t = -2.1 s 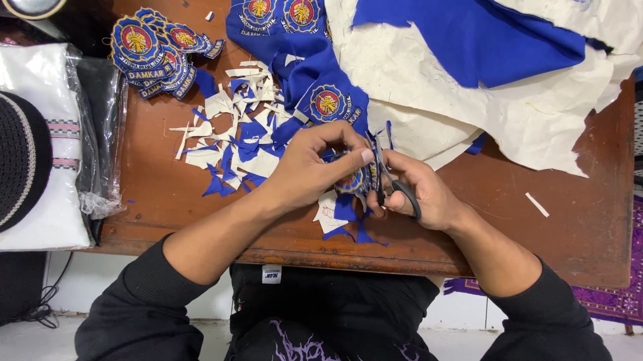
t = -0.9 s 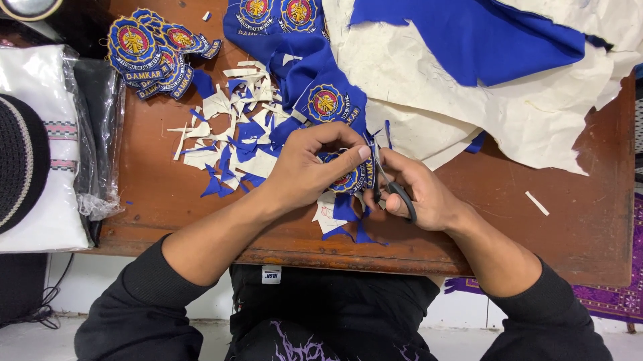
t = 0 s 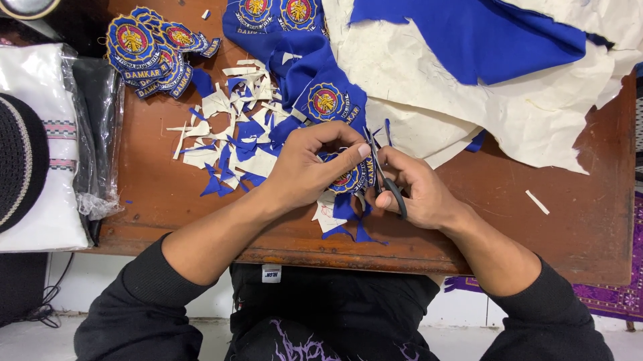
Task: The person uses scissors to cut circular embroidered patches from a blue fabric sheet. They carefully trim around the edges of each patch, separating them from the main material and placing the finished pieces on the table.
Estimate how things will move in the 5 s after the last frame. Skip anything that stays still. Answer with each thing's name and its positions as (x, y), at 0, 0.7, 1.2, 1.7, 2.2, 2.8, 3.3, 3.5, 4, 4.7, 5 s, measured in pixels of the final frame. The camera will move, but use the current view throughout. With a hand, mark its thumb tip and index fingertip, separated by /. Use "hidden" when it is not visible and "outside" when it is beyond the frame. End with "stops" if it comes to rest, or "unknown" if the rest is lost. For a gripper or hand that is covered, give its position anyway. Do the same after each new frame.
black-handled scissors: (382, 178) (379, 174) (377, 173) (386, 183) (384, 180) (405, 148) (406, 151) (403, 151) (417, 143) (420, 143) (436, 141)
trimmed embroidered patch: (351, 173) (348, 171) (349, 169) (352, 176) (354, 179) (355, 169) (360, 167) (358, 157) (369, 152) (378, 154) (393, 144)
left hand: (364, 145)/(366, 151) (361, 141)/(362, 148) (363, 141)/(363, 146) (367, 152)/(364, 158) (371, 156)/(365, 164) (369, 146)/(371, 148) (371, 153)/(365, 132) (371, 147)/(366, 132) (377, 158)/(370, 137) (369, 140)/(372, 138) (377, 161)/(369, 168)
right hand: (370, 204)/(365, 181) (366, 197)/(365, 176) (365, 197)/(364, 177) (391, 212)/(366, 185) (380, 209)/(366, 186) (372, 168)/(385, 136) (376, 164)/(388, 137) (370, 171)/(383, 143) (385, 151)/(401, 127) (382, 150)/(401, 127) (398, 142)/(421, 122)

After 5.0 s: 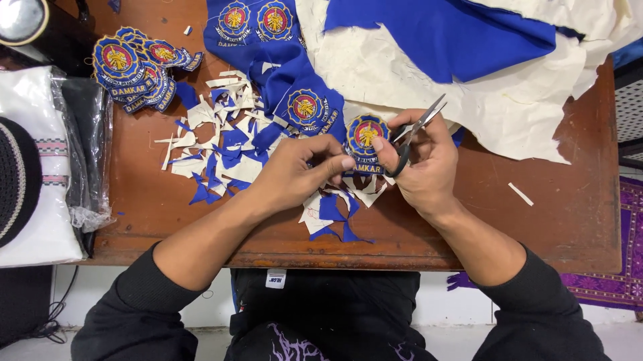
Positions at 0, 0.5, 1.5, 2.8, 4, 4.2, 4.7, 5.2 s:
black-handled scissors: (408, 138) (410, 133) (403, 136) (390, 147) (387, 153) (386, 156) (388, 150) (391, 129)
trimmed embroidered patch: (367, 143) (370, 140) (363, 144) (347, 129) (348, 131) (346, 133) (344, 128) (307, 95)
left hand: (352, 161)/(346, 168) (332, 132)/(337, 143) (347, 154)/(348, 161) (339, 149)/(333, 140) (311, 123)/(330, 135) (308, 118)/(329, 132) (324, 127)/(326, 127) (285, 93)/(284, 92)
right hand: (372, 141)/(393, 121) (377, 136)/(396, 117) (367, 140)/(385, 120) (363, 146)/(378, 126) (364, 144)/(379, 127) (363, 143)/(378, 128) (359, 147)/(377, 126) (360, 142)/(381, 115)

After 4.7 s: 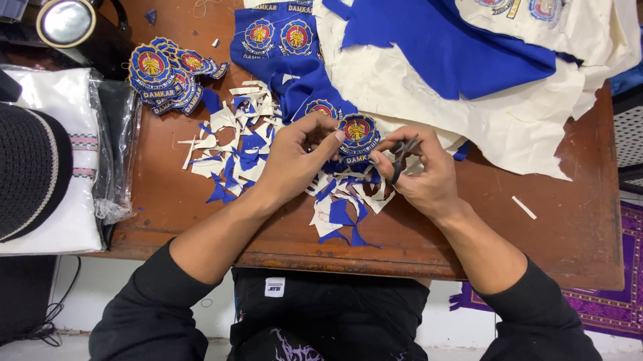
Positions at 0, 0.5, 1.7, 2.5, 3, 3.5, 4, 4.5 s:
black-handled scissors: (400, 157) (404, 138) (369, 161) (355, 196) (404, 133) (410, 104) (405, 135) (412, 126)
trimmed embroidered patch: (358, 137) (325, 105) (157, 72) stops
blue fabric piece with one embroidered patch: (320, 108) (320, 108) (320, 108) (324, 127) (328, 84) (353, 116) (353, 110) (352, 122)
left hand: (341, 134)/(343, 134) (309, 100)/(307, 100) (370, 182)/(374, 142) (300, 98)/(300, 103) (312, 87)/(298, 66) (346, 117)/(342, 110) (345, 112)/(344, 105) (363, 134)/(359, 143)
right hand: (373, 154)/(390, 134) (374, 150)/(395, 126) (358, 177)/(371, 152) (354, 216)/(327, 203) (388, 144)/(389, 116) (388, 118)/(400, 92) (376, 134)/(400, 116) (379, 141)/(389, 121)

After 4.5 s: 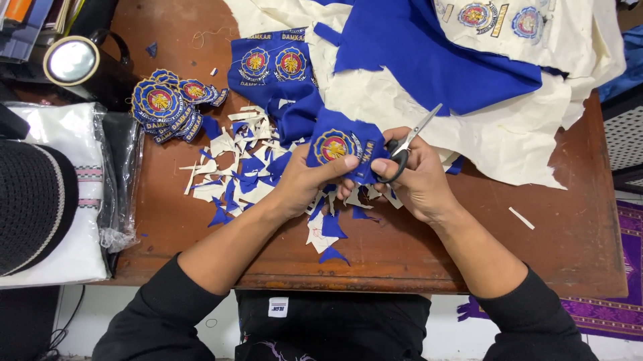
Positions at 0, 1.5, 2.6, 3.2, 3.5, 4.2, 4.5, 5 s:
black-handled scissors: (404, 147) (384, 151) (355, 183) stops
blue fabric piece with one embroidered patch: (345, 148) (312, 129) (297, 125) (313, 134) (314, 135) (312, 136) (312, 136) (317, 141)
left hand: (356, 159)/(353, 166) (336, 137)/(332, 151) (321, 129)/(320, 148) (343, 144)/(337, 159) (340, 142)/(337, 169) (337, 142)/(342, 169) (339, 144)/(343, 171) (342, 150)/(344, 174)
right hand: (373, 163)/(381, 143) (363, 170)/(367, 143) (345, 198)/(341, 181) (349, 196)/(341, 181) (350, 194)/(340, 182) (347, 194)/(338, 182) stops

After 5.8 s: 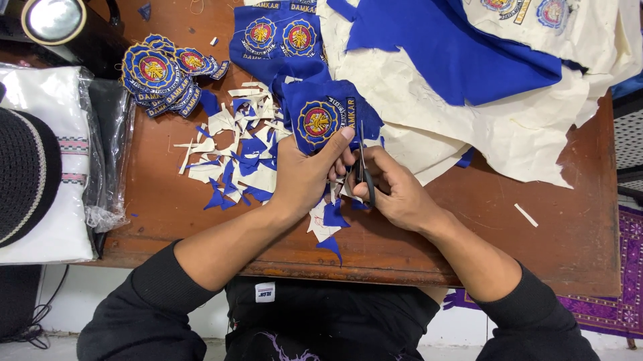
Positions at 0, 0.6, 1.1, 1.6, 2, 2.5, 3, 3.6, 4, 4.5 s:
black-handled scissors: (363, 167) (367, 168) (368, 170) (368, 168) (370, 168) (373, 169) (371, 167) (374, 166) stops
blue fabric piece with one embroidered patch: (329, 118) (334, 121) (336, 124) (336, 123) (339, 126) (341, 127) (340, 126) (343, 127) stops
left hand: (353, 128)/(355, 158) (355, 135)/(356, 165) (357, 136)/(358, 164) (356, 135)/(357, 164) (360, 139)/(361, 168) (361, 142)/(360, 170) (360, 140)/(360, 170) (362, 141)/(361, 172) (363, 142)/(363, 173) (367, 145)/(362, 176)
right hand: (353, 185)/(349, 163) (357, 186)/(350, 164) (356, 187)/(350, 163) (356, 188)/(351, 163) (358, 189)/(349, 158) (358, 187)/(350, 160) (354, 186)/(349, 164) (362, 187)/(352, 163) (362, 183)/(351, 164) (367, 182)/(355, 159)

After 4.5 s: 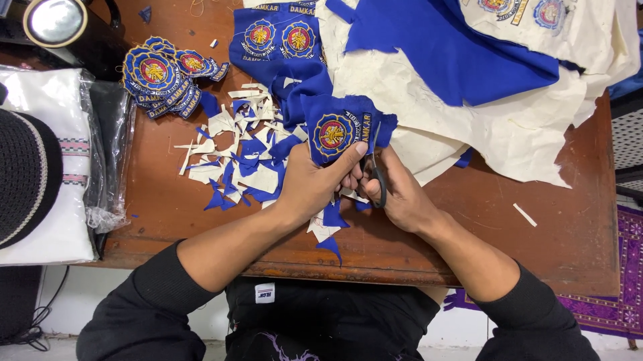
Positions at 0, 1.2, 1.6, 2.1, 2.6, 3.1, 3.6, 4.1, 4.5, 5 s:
black-handled scissors: (375, 166) (381, 183) (394, 199) (405, 211) (401, 209) (396, 209) (408, 210) (394, 212) (392, 210) (399, 215)
blue fabric piece with one embroidered patch: (344, 130) (341, 183) (344, 205) (349, 218) (351, 216) (347, 216) (348, 216) (355, 224) (352, 227) (350, 234)
left hand: (365, 145)/(361, 176) (359, 170)/(367, 127) (359, 187)/(378, 176) (360, 208)/(389, 183) (363, 209)/(393, 182) (358, 205)/(389, 176) (362, 206)/(391, 176) (368, 213)/(397, 183) (365, 215)/(396, 182) (368, 218)/(403, 169)
right hand: (365, 181)/(353, 159) (370, 206)/(369, 181) (387, 222)/(384, 200) (402, 227)/(396, 219) (398, 228)/(394, 214) (407, 237)/(396, 218) (415, 234)/(402, 215) (396, 244)/(384, 218) (399, 244)/(400, 219) (409, 242)/(407, 219)

